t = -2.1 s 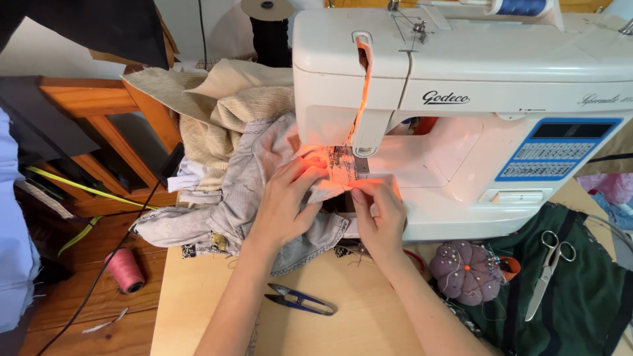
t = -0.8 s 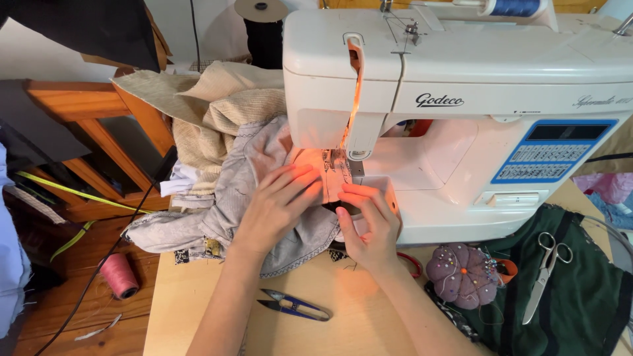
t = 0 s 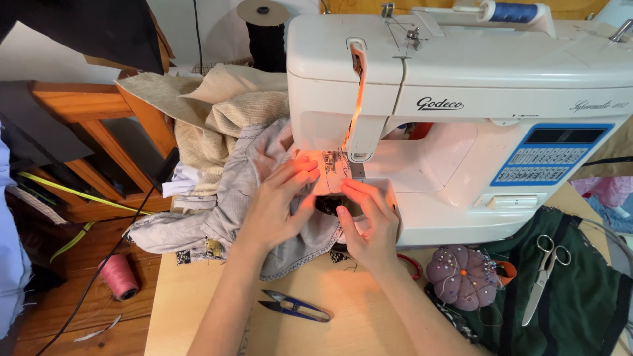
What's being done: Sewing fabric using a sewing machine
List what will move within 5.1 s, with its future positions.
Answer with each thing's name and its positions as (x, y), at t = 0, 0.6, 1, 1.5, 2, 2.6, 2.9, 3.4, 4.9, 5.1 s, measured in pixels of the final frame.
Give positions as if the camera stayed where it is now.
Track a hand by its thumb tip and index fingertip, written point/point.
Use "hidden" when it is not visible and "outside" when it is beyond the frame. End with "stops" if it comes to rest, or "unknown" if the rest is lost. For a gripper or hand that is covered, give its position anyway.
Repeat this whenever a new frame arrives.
left hand: (314, 196)/(314, 184) (321, 181)/(316, 178) (321, 180)/(317, 177) (315, 175)/(314, 175) (312, 182)/(322, 185) (316, 182)/(321, 188) (315, 180)/(320, 184) (322, 188)/(320, 180) (316, 179)/(315, 177) (322, 181)/(314, 176)
right hand: (340, 204)/(342, 189) (342, 204)/(343, 189) (341, 204)/(343, 188) (341, 206)/(343, 188) (340, 205)/(345, 188) (341, 205)/(344, 188) (343, 206)/(347, 190) (432, 203)/(459, 193) (467, 212)/(499, 204) (470, 211)/(497, 206)

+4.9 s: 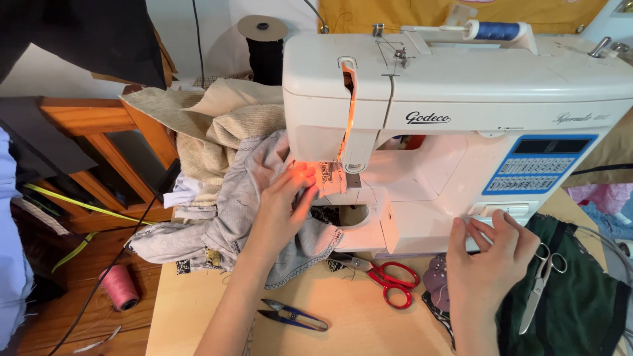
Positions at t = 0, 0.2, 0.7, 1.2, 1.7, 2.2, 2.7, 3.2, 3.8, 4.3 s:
left hand: (313, 189)/(312, 187) (319, 191)/(311, 186) (321, 198)/(311, 187) (322, 190)/(307, 190) (325, 190)/(313, 183) (327, 190)/(313, 178) (326, 188)/(320, 174) (319, 192)/(319, 175) (316, 187)/(316, 182) (313, 185)/(313, 180)
right hand: (460, 220)/(491, 212) (464, 220)/(489, 214) (462, 219)/(487, 214) (485, 202)/(506, 204) (632, 79)/(599, 61) outside/(616, 72) (632, 99)/(609, 86) (532, 186)/(575, 154) (448, 238)/(498, 213) (447, 238)/(496, 212)

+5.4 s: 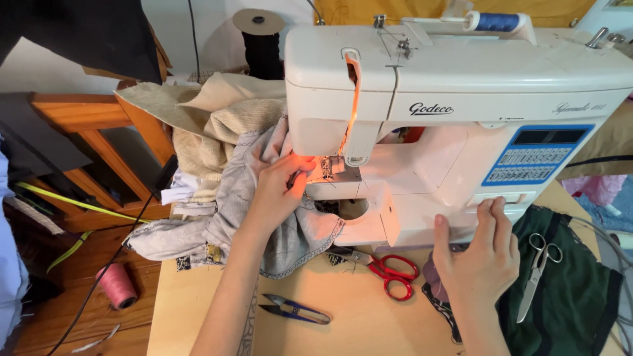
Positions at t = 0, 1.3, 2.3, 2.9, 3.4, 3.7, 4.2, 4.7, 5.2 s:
light gray denim garment: (246, 205) (262, 207) (262, 207) (262, 207) (262, 207) (262, 207) (262, 207) (262, 207) (249, 207)
left hand: (300, 176)/(312, 175) (497, 204)/(435, 140) (504, 212)/(434, 141) (497, 206)/(435, 140) (506, 211)/(435, 140) (509, 210)/(435, 140) (508, 212)/(432, 139) (506, 210)/(433, 140) (330, 192)/(323, 186)
right hand: (446, 217)/(486, 203) (578, 185)/(562, 185) outside/(615, 44) outside/(619, 125) outside/(604, 48) outside/(606, 47) outside/(618, 33) (625, 115)/(622, 130) (394, 165)/(385, 162)

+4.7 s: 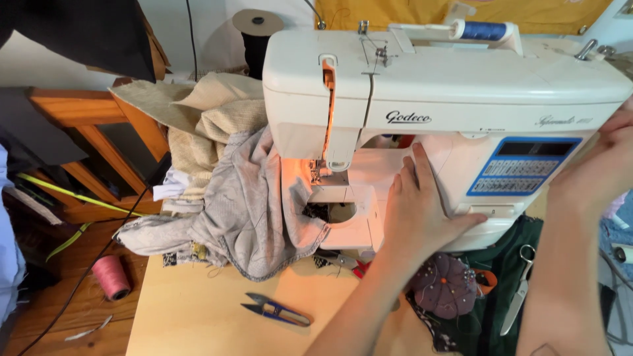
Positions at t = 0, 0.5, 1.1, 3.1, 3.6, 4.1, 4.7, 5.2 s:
light gray denim garment: (242, 205) (230, 205) (230, 205) (230, 201) (227, 201) (235, 203) (230, 199) (232, 204)
left hand: (484, 218)/(415, 145) (312, 193)/(306, 187) (290, 193)/(295, 181) (271, 170)/(291, 175) (298, 183)/(302, 174) (259, 181)/(253, 179) (234, 156)/(229, 158) (287, 190)/(264, 175)
right hand: (610, 126)/(606, 142) (374, 169)/(365, 166) (374, 145)/(379, 136) unknown

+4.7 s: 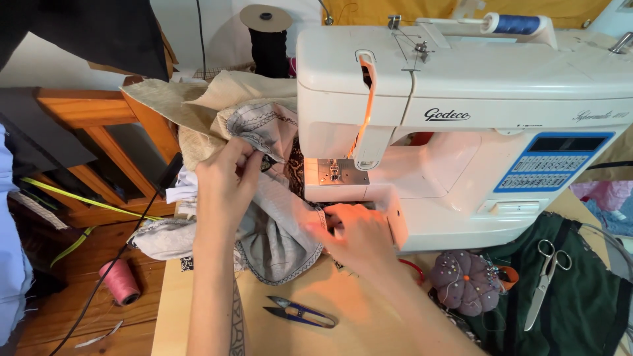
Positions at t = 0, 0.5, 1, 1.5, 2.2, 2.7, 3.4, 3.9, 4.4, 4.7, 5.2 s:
light gray denim garment: (252, 201) (260, 207) (259, 206) (271, 209) (263, 201) (262, 212) (269, 217) (277, 227) stops
left hand: (257, 157)/(252, 159) (318, 191)/(295, 177) (322, 198)/(324, 204) (287, 161)/(290, 175) (208, 138)/(203, 152) (305, 188)/(316, 184) (323, 205)/(303, 209) (319, 189)/(306, 200) (312, 187)/(307, 183) (314, 182)/(312, 173) (316, 178)/(314, 171)
right hand: (312, 226)/(327, 218) (340, 208)/(350, 217) (355, 201)/(357, 200) (357, 197)/(350, 206) (347, 208)/(351, 207) (348, 207)/(355, 192) (335, 211)/(342, 242) (357, 202)/(362, 227) (362, 205)/(348, 189) (363, 205)/(347, 188) (354, 201)/(351, 178)

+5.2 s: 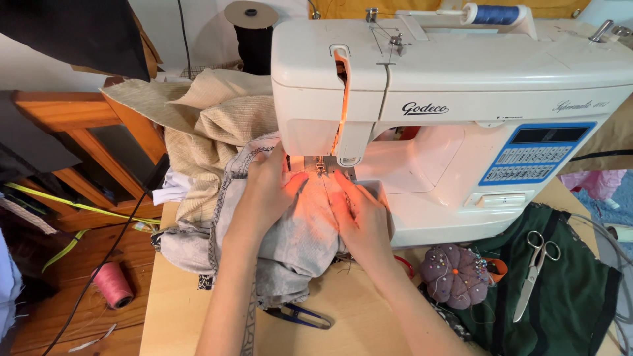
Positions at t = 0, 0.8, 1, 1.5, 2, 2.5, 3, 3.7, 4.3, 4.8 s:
left hand: (299, 174)/(297, 167) (310, 176)/(314, 174) (314, 169)/(312, 163) (298, 178)/(303, 178) (325, 185)/(312, 174) (322, 180)/(311, 178) (316, 176)/(304, 174) (313, 186)/(303, 178) (255, 211)/(296, 175) (262, 200)/(292, 185)
right hand: (339, 196)/(336, 173) (327, 198)/(338, 169) (328, 198)/(337, 169) (329, 194)/(337, 167) (330, 194)/(340, 166) (377, 112)/(374, 107) (360, 125)/(362, 120) (338, 178)/(358, 164) (318, 231)/(349, 179) (326, 240)/(327, 240)

